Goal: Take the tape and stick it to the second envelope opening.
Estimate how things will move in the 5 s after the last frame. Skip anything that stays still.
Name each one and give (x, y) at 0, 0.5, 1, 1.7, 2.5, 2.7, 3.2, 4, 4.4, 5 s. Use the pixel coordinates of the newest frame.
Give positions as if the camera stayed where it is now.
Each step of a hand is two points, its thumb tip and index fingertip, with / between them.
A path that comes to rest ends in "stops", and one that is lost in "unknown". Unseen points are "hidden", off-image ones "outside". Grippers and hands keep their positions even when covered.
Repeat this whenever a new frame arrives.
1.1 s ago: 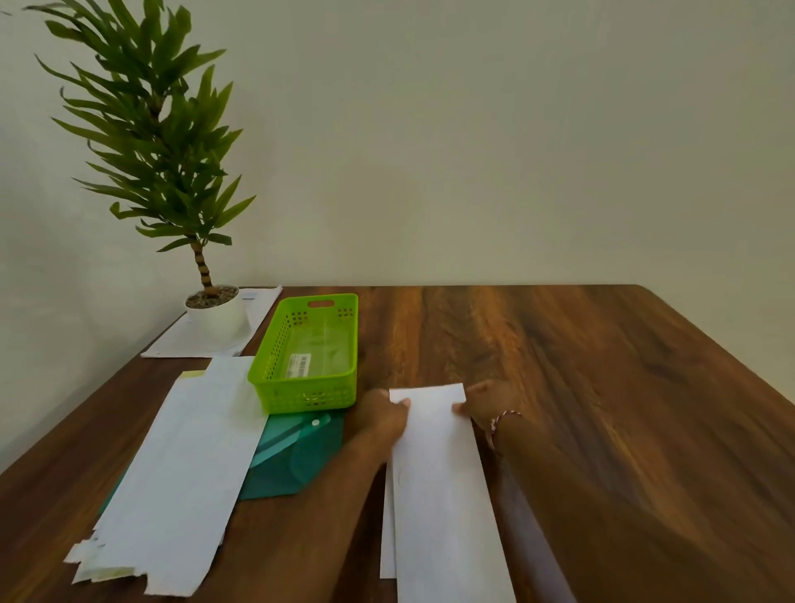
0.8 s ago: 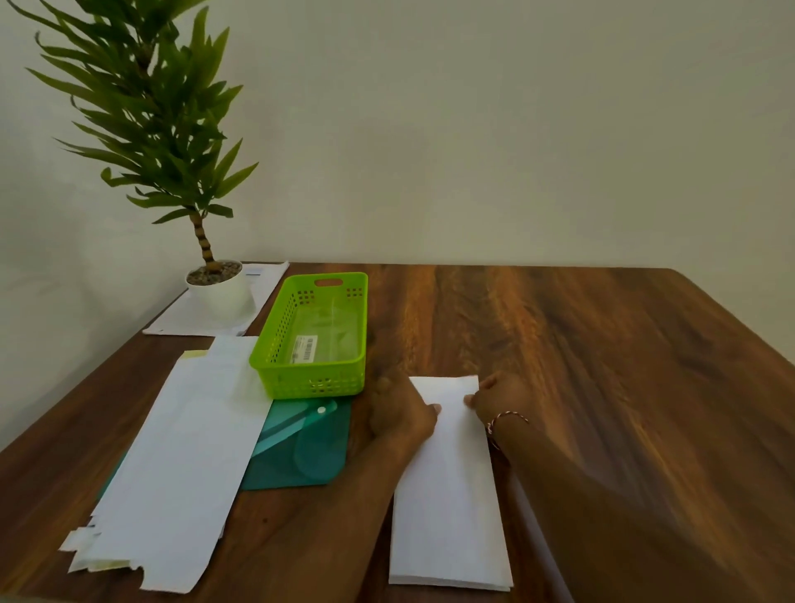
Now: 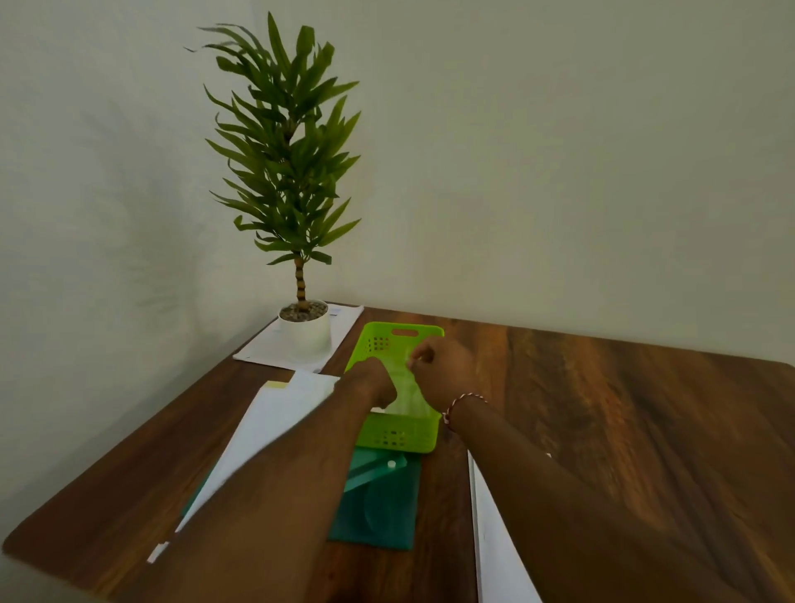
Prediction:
white envelope: (499, 547) (499, 547) (499, 547) (499, 547) (499, 547) (499, 547) (499, 547) (601, 599) outside (564, 587)
small clear tape roll: hidden (411, 383) (489, 372) (525, 382) (510, 427) (506, 428) (403, 385) (404, 413) stops
small piece of brownish tape: hidden hidden hidden hidden hidden hidden (535, 416) (564, 481) (541, 457) (508, 483)
left hand: (381, 402)/(376, 401) (405, 377)/(400, 377) (486, 364)/(484, 356) (522, 387)/(527, 382) (505, 415)/(510, 426) (501, 418)/(508, 430) (403, 386)/(394, 385) (550, 466)/(539, 462) (538, 461)/(536, 463) (495, 505)/(491, 481)
right hand: (411, 362)/(410, 362) (429, 376)/(431, 360) (497, 381)/(502, 357) (554, 377)/(529, 390) (543, 415)/(513, 407) (535, 414)/(516, 416) (547, 415)/(540, 414) (569, 475)/(563, 447) (552, 455)/(549, 424) (520, 468)/(519, 445)

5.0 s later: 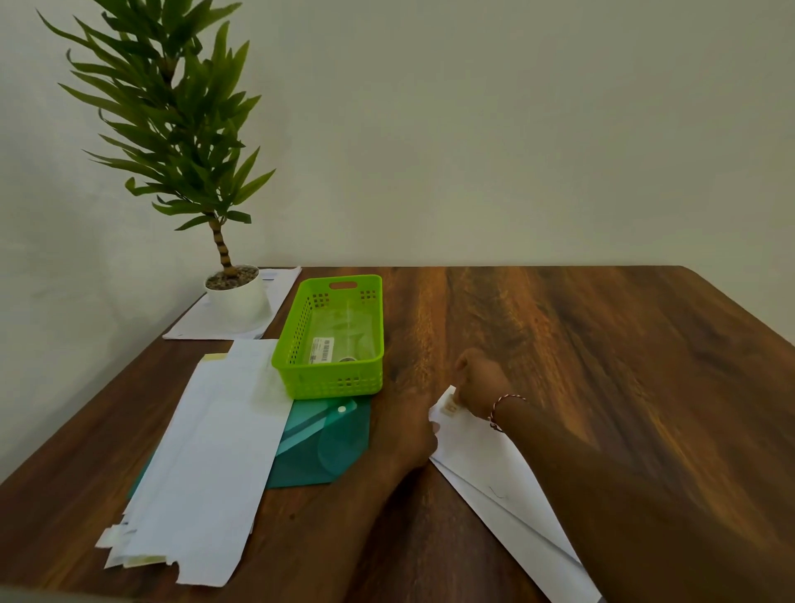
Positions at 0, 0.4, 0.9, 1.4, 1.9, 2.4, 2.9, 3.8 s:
white envelope: (503, 479) (500, 477) (499, 478) (503, 477) (516, 481) (525, 495) (518, 368) (529, 441)
small piece of brownish tape: (451, 404) (447, 400) (445, 401) (451, 396) (454, 399) (462, 406) (559, 264) (534, 365)
left hand: (440, 425)/(435, 405) (433, 432)/(443, 403) (434, 438)/(442, 407) (433, 434)/(442, 411) (435, 434)/(450, 408) (468, 423)/(439, 426) (483, 329)/(460, 311) (508, 419)/(489, 408)
right hand: (460, 388)/(459, 369) (460, 390)/(459, 371) (457, 382)/(462, 378) (451, 389)/(464, 377) (456, 397)/(463, 381) (480, 410)/(495, 414) (544, 333)/(538, 325) (547, 427)/(554, 410)

